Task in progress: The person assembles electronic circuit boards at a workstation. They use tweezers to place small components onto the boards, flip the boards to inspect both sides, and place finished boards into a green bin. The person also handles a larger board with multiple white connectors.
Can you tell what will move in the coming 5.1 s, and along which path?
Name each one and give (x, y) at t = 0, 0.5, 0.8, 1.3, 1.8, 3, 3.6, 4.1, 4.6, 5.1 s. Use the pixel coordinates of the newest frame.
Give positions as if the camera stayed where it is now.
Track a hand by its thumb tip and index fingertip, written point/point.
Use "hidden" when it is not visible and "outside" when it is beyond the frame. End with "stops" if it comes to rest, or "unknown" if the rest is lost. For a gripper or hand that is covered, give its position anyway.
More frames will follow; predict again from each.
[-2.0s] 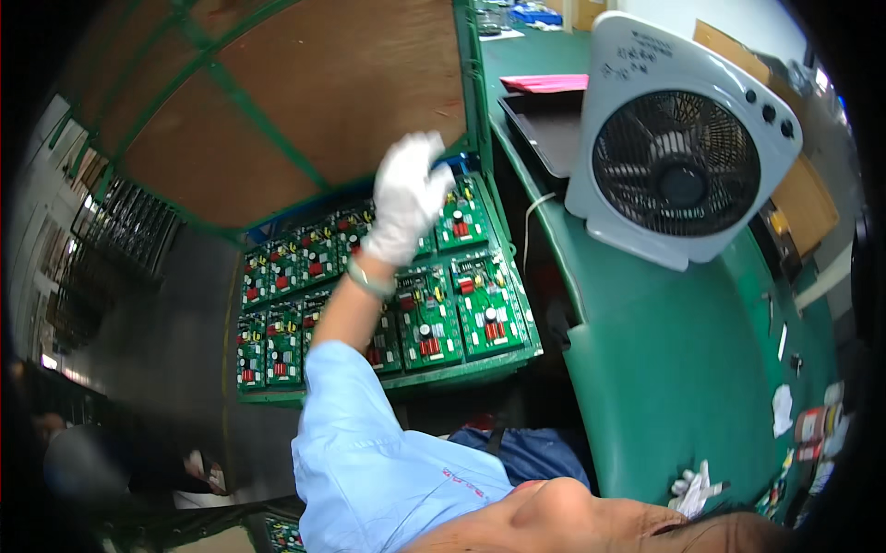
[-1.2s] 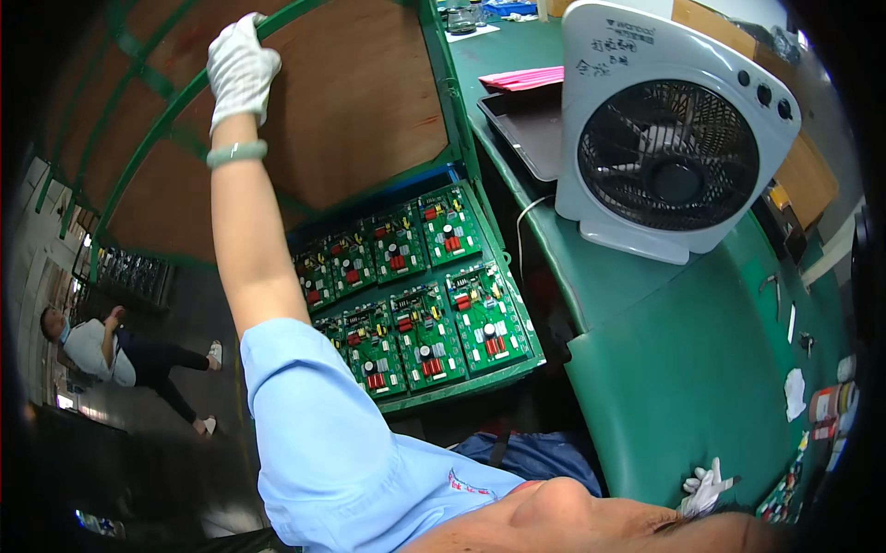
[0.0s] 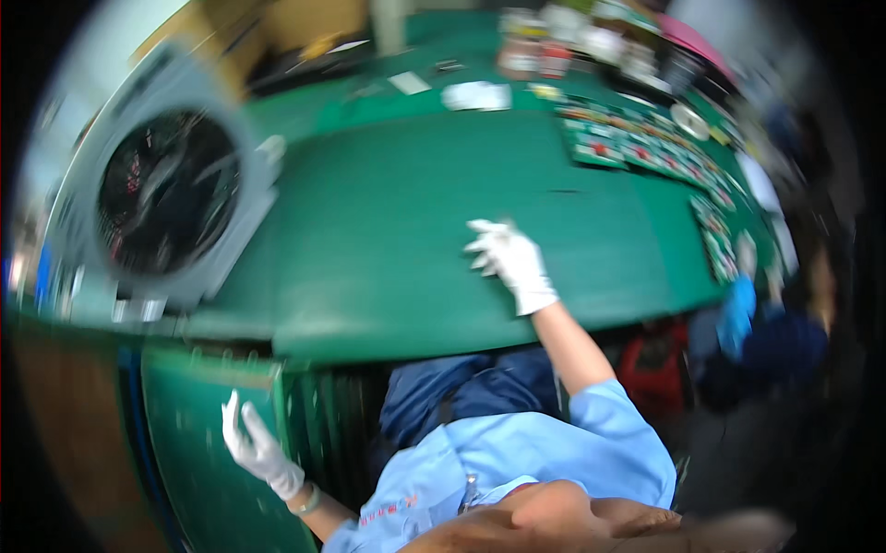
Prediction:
green circuit board with red capacitors: (714, 238) (726, 240) (710, 233) (707, 256) (482, 276) (353, 285) outside outside outside outside
flat metal blade tool: hidden hidden hidden (725, 232) hidden (502, 239) hidden hidden hidden hidden
left hand: (244, 409)/(235, 397) (435, 305)/(429, 269) (437, 302)/(429, 269) (443, 303)/(431, 271) (427, 319)/(404, 277) (336, 301)/(330, 288) outside outside outside (141, 445)/(131, 429)
right hand: (485, 236)/(473, 227) (709, 253)/(712, 242) (722, 250)/(726, 239) (726, 236)/(725, 227) (465, 261)/(452, 252) (474, 253)/(466, 245) (512, 198)/(496, 198) (504, 197)/(502, 192) (479, 228)/(477, 208) (555, 339)/(552, 328)

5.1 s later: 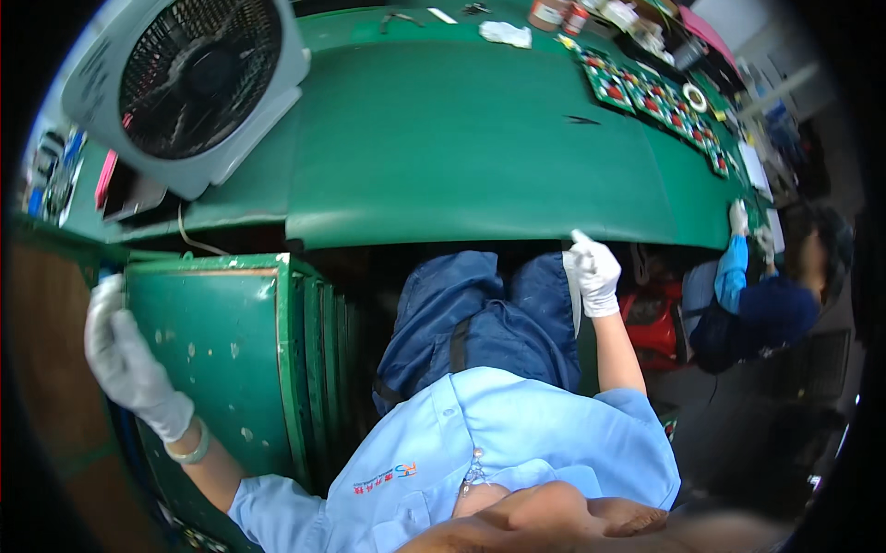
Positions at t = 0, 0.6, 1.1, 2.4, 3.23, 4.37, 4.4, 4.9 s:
green circuit board with red capacitors: hidden hidden hidden (503, 534) (525, 524) (672, 290) (669, 266) (499, 80)
green circuit board with red capacitors: hidden hidden hidden (532, 527) hidden (694, 291) (692, 265) (531, 78)
left hand: (118, 311)/(109, 289) (422, 274)/(409, 281) (450, 235)/(437, 239) (487, 269)/(478, 264) (363, 281)/(364, 268) (488, 172)/(492, 160) (483, 154)/(487, 144) (431, 108)/(419, 87)
right hand: (582, 244)/(580, 233) (640, 311)/(645, 308) (606, 298)/(604, 301) (506, 529)/(498, 529) (525, 513)/(514, 519) (673, 313)/(673, 309) (677, 281)/(676, 276) (521, 68)/(519, 73)

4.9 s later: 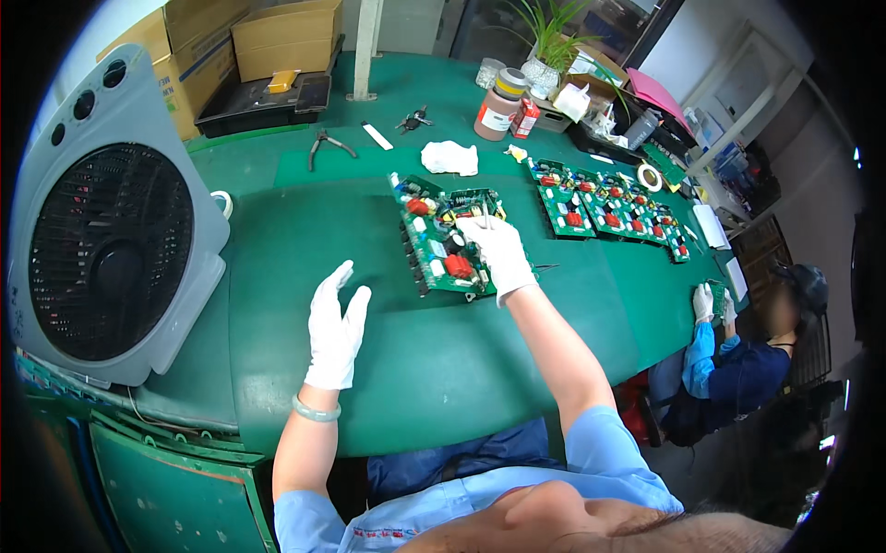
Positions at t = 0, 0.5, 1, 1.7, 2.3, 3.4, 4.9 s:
green circuit board with red capacitors: (438, 238) (407, 256) (405, 280) (389, 284) (403, 280) (434, 301) (436, 308)
green circuit board with red capacitors: (475, 232) (484, 236) (511, 199) stops
flat metal blade tool: (485, 213) (463, 295) (513, 285) (516, 268) (519, 252) (536, 266) (543, 271)
left hand: (361, 293)/(345, 265) (420, 311)/(427, 271) (395, 301)/(391, 304) (344, 285)/(324, 324) (355, 262)/(351, 258) (380, 282)/(379, 271) (343, 279)/(380, 280)
right hand: (463, 221)/(460, 223) (483, 291)/(466, 265) (524, 286)/(527, 270) (567, 261)/(571, 240) (500, 265)/(491, 256) (512, 277)/(499, 269) (522, 276)/(507, 268)

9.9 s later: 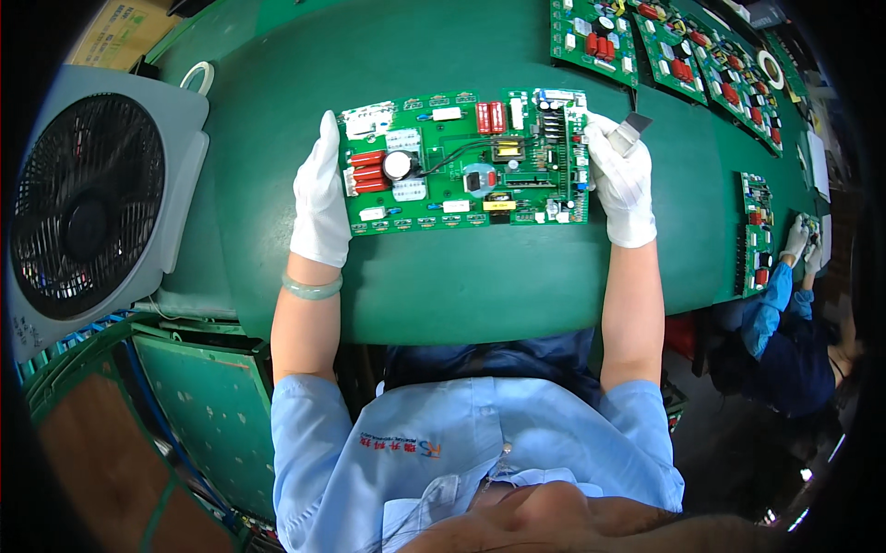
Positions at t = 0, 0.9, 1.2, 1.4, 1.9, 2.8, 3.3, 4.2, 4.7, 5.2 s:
green circuit board with red capacitors: (467, 162) (471, 155) (486, 156) (521, 181) (574, 218) (585, 268) (581, 270) (578, 263) (579, 276) (580, 281)
flat metal blade tool: (629, 133) (618, 108) (627, 106) (647, 139) (678, 192) (541, 323) (507, 336) (489, 353) (577, 326) (513, 333)
left hand: (325, 117)/(373, 116) (336, 120)/(394, 115) (353, 119)/(406, 115) (425, 144)/(453, 153) (472, 237)/(553, 236) (501, 295)/(546, 263) (504, 302)/(543, 261) (502, 284)/(547, 236) (492, 302)/(540, 273) (489, 307)/(545, 270)
right hand: (586, 127)/(568, 114) (593, 120)/(575, 108) (602, 121)/(584, 108) (621, 148)/(611, 137) (658, 200)/(649, 177) (550, 333)/(567, 327) (517, 348)/(537, 336) (498, 350)/(506, 336) (566, 337)/(578, 312) (514, 350)/(531, 323)

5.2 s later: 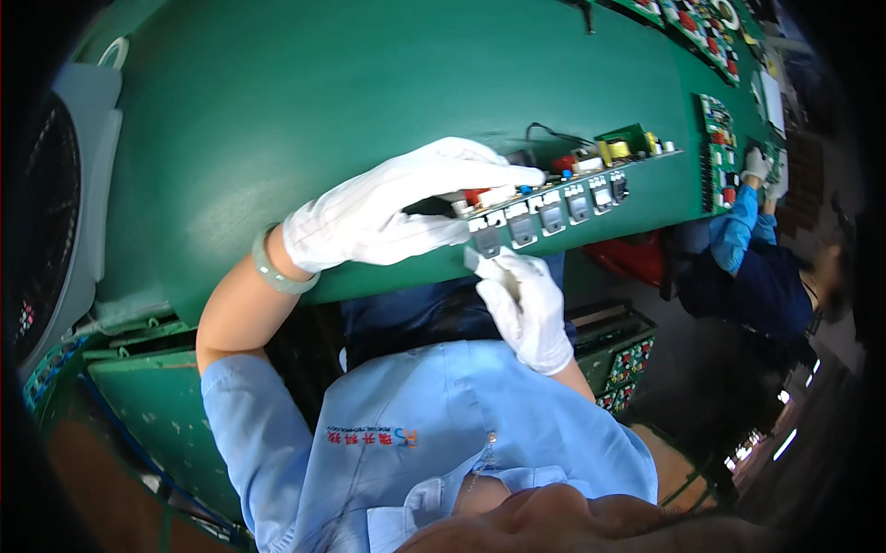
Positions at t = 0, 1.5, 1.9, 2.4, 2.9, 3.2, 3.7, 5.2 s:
green circuit board with red capacitors: (565, 184) (545, 202) (545, 206) (547, 206) (547, 208) (549, 210) (547, 209) (546, 203)
flat metal blade tool: (483, 265) (549, 239) (548, 240) (554, 243) (538, 247) (522, 241) (529, 244) hidden
left hand: (459, 229)/(521, 176) (459, 260)/(514, 197) (456, 259)/(514, 202) (462, 251)/(516, 202) (458, 263)/(510, 198) (459, 255)/(520, 205) (463, 259)/(519, 203) (461, 250)/(518, 193)
right hand: (487, 285)/(503, 251) (544, 255)/(566, 235) (540, 255)/(559, 238) (542, 260)/(562, 248) (535, 261)/(551, 247) (530, 265)/(546, 255) (538, 259)/(552, 246) (524, 272)/(517, 250)

